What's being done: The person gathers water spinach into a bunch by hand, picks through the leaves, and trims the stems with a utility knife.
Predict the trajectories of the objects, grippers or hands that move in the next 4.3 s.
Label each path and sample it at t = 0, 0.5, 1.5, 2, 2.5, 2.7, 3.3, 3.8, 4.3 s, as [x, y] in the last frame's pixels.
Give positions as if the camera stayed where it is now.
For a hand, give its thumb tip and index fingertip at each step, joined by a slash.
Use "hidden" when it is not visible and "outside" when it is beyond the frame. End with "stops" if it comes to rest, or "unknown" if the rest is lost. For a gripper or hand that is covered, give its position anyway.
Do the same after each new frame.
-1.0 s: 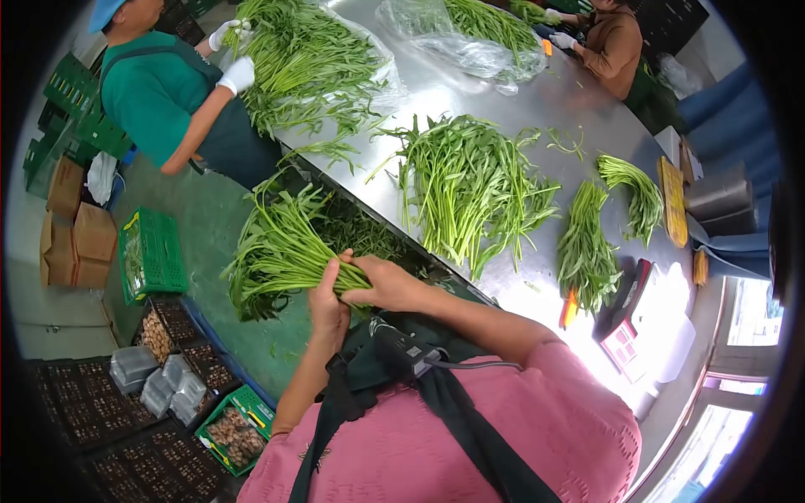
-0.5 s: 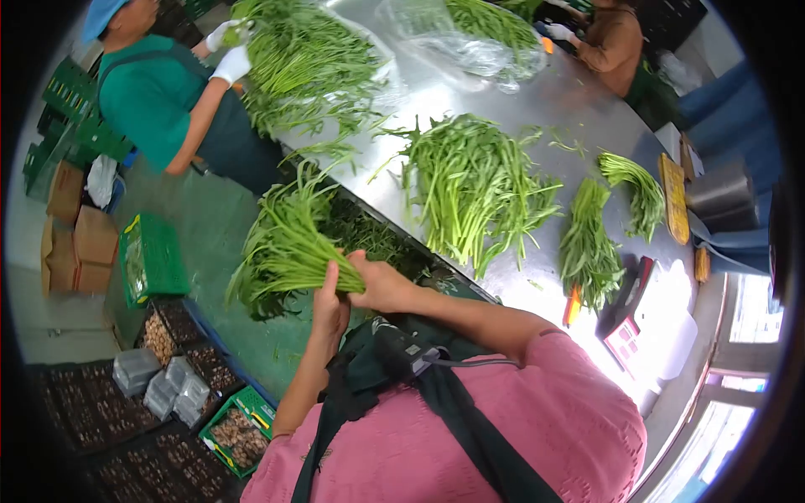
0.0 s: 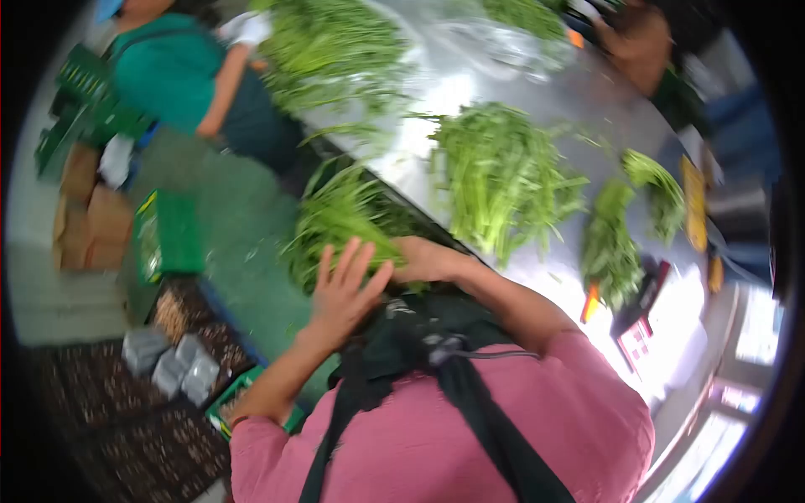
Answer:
bunch of water spinach: [342, 233] [384, 268] [333, 276] [322, 295] [327, 291] [323, 290] [314, 295] [305, 303] [320, 298]
orange and yellow utility knife: [591, 303] [591, 303] [466, 255] [366, 252] [342, 231] [339, 233] [330, 242] [371, 233] [343, 243]
left hand: [374, 298]/[383, 263] [385, 281]/[385, 255] [349, 241]/[341, 230] [331, 261]/[319, 250] [331, 258]/[323, 249] [332, 254]/[329, 252] [320, 257]/[331, 252] [315, 268]/[317, 268] [332, 254]/[324, 250]
right hand: [392, 276]/[384, 260] [497, 245]/[501, 249] [469, 272]/[472, 258] [388, 281]/[378, 266] [370, 244]/[366, 235] [363, 251]/[364, 235] [365, 240]/[358, 232] [382, 243]/[391, 236] [355, 246]/[365, 241]

